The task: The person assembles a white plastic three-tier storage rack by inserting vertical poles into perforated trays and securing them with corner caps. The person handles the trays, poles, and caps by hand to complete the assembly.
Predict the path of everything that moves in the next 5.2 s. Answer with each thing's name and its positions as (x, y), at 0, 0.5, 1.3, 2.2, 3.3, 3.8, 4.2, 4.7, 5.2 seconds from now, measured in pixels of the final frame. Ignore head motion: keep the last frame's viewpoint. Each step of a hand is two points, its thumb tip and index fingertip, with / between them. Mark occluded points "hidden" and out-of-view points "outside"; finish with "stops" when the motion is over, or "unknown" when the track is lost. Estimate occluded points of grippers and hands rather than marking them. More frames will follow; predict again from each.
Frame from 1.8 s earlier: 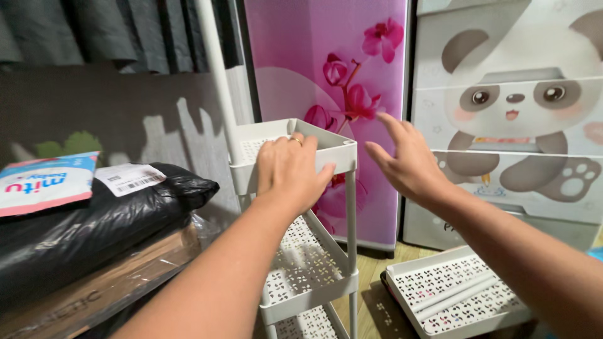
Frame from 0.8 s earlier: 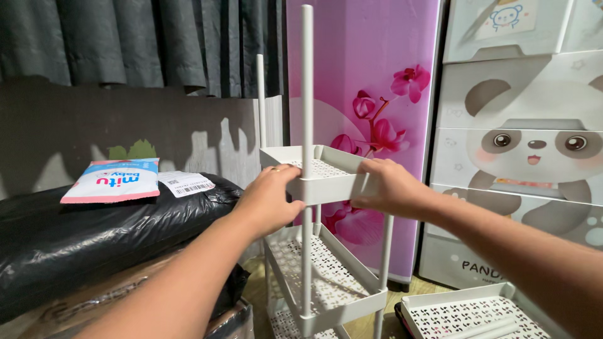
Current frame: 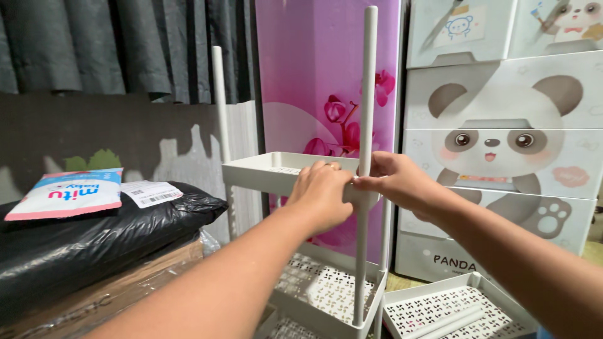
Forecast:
white plastic pole: (367, 94) (390, 94) (404, 96) (413, 91) (414, 91) (411, 93) (410, 92) (407, 93) (405, 96)
white plastic pole: (221, 105) (215, 103) (198, 102) stops
left hand: (346, 205)/(346, 186) (320, 187)/(319, 176) (338, 180)/(329, 162) (349, 201)/(324, 164) (348, 203)/(322, 164) (349, 203)/(323, 164) (347, 201)/(323, 165) (351, 205)/(322, 168) (348, 206)/(322, 172)
right hand: (356, 183)/(356, 174) (384, 179)/(373, 169) (386, 131)/(389, 142) (396, 136)/(402, 139) (398, 129)/(397, 141) (394, 129)/(406, 145) (394, 139)/(404, 134) (391, 129)/(390, 139) (384, 135)/(401, 143)

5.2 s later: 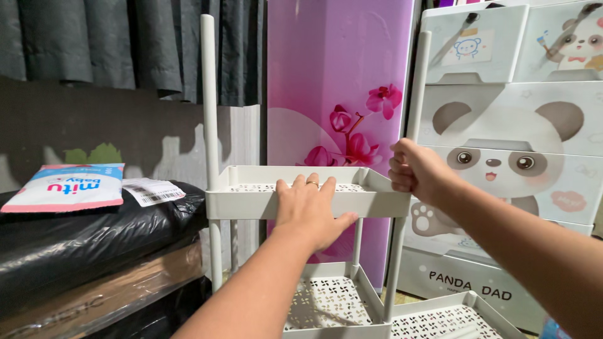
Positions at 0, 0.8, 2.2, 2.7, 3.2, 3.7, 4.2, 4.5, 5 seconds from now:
left hand: (353, 216)/(329, 180) (354, 216)/(328, 177) (354, 195)/(332, 161) (348, 184)/(334, 153) (350, 184)/(333, 156) (353, 188)/(333, 158) (352, 195)/(334, 167) (354, 194)/(334, 169) (355, 193)/(333, 176)
right hand: (392, 148)/(409, 157) (391, 146)/(410, 157) (395, 147)/(401, 155) (403, 144)/(400, 160) (395, 147)/(410, 159) (407, 140)/(406, 157) (398, 144)/(417, 155) stops

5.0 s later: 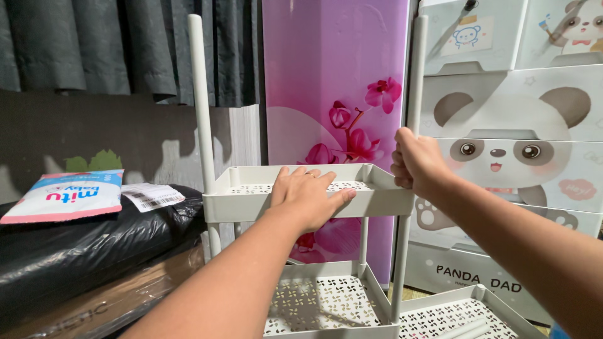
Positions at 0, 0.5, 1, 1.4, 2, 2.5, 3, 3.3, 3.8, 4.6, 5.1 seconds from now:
white plastic pole: (415, 102) (413, 104) (416, 103) (417, 100) (412, 103) (414, 102) (409, 96) (408, 101) (403, 105) (425, 95) (484, 304)
left hand: (353, 192)/(331, 175) (351, 194)/(331, 180) (350, 193)/(332, 180) (353, 192)/(333, 184) (350, 194)/(331, 191) (351, 193)/(334, 190) (352, 195)/(336, 195) (353, 195)/(335, 196) (352, 196)/(334, 197) (349, 194)/(331, 189) (346, 193)/(327, 170)
right hand: (395, 139)/(414, 149) (392, 139)/(414, 150) (396, 140)/(415, 150) (403, 141)/(410, 151) (393, 141)/(407, 153) (400, 139)/(399, 156) (393, 140)/(403, 154) (394, 139)/(402, 151) (390, 140)/(400, 153) (406, 140)/(407, 141) (469, 310)/(474, 320)

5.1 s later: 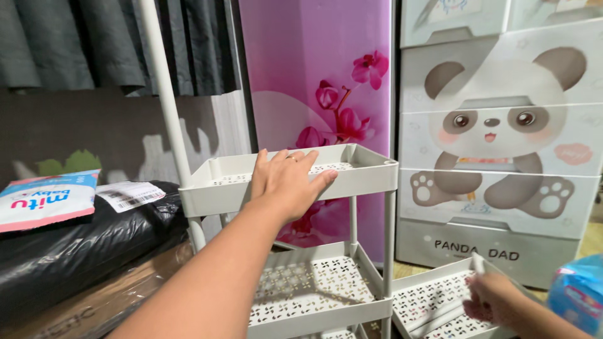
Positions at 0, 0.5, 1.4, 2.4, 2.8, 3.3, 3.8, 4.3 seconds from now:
white tiered storage rack: (298, 250) (303, 250) (294, 251) (290, 245) (289, 247) (280, 254) stops
white plastic pole: (481, 273) (450, 314) (443, 312) (443, 312) hidden hidden hidden hidden
white plastic pole: (165, 87) (165, 87) (168, 89) (211, 84) (258, 85) (328, 82) (332, 83) (333, 83)
left hand: (333, 173)/(313, 151) (337, 172)/(319, 157) (325, 179)/(316, 163) (205, 207)/(209, 175) (244, 214)/(241, 189) (313, 203)/(305, 186) (287, 156)/(279, 154) (295, 173)/(270, 153)
right hand: (466, 280)/(471, 289) (458, 315)/(466, 311) (363, 165)/(360, 140) (348, 181)/(337, 160) (350, 170)/(346, 142) (312, 143)/(313, 146) (323, 126)/(323, 137) (320, 104)/(329, 138)

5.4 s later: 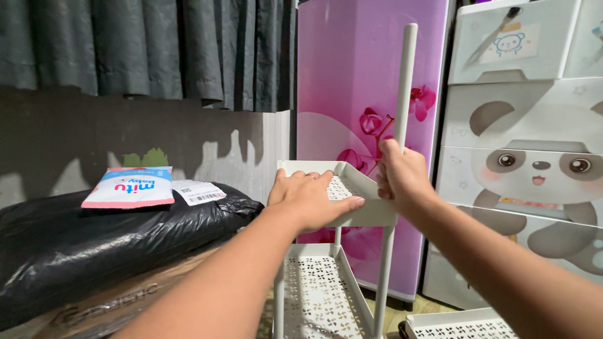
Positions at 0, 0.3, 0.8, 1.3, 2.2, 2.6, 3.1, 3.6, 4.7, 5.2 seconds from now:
left hand: (362, 206)/(327, 178) (361, 205)/(327, 180) (361, 206)/(326, 183) (360, 206)/(326, 188) (358, 206)/(323, 190) (357, 205)/(323, 187) (356, 206)/(320, 193) stops
right hand: (382, 146)/(393, 164) (380, 151)/(385, 163) (384, 154)/(389, 168) (384, 162)/(384, 162) (385, 159)/(387, 157) (374, 148)/(381, 163) (376, 156)/(382, 160) (380, 132)/(385, 158) (379, 118)/(389, 136) (382, 136)/(383, 141)

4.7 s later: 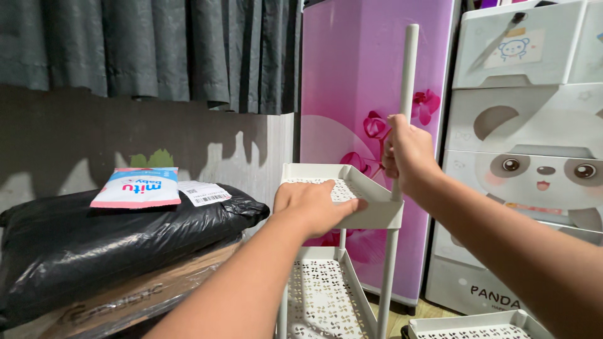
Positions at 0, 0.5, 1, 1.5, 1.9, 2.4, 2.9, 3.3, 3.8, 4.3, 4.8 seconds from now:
left hand: (364, 208)/(330, 194) (364, 207)/(329, 196) (365, 208)/(330, 198) (365, 207)/(328, 193) (361, 207)/(327, 194) (360, 205)/(330, 170) (360, 204)/(328, 171) (360, 204)/(328, 175) (359, 206)/(328, 180) (361, 205)/(327, 184) (355, 204)/(327, 189)
right hand: (388, 121)/(398, 140) (390, 139)/(391, 144) (383, 140)/(409, 153) (387, 156)/(388, 164) (383, 152)/(390, 166) (387, 157)/(387, 163) (381, 150)/(392, 163) (384, 155)/(394, 163) (382, 156)/(386, 163) (380, 156)/(392, 166) (382, 163)/(392, 160)

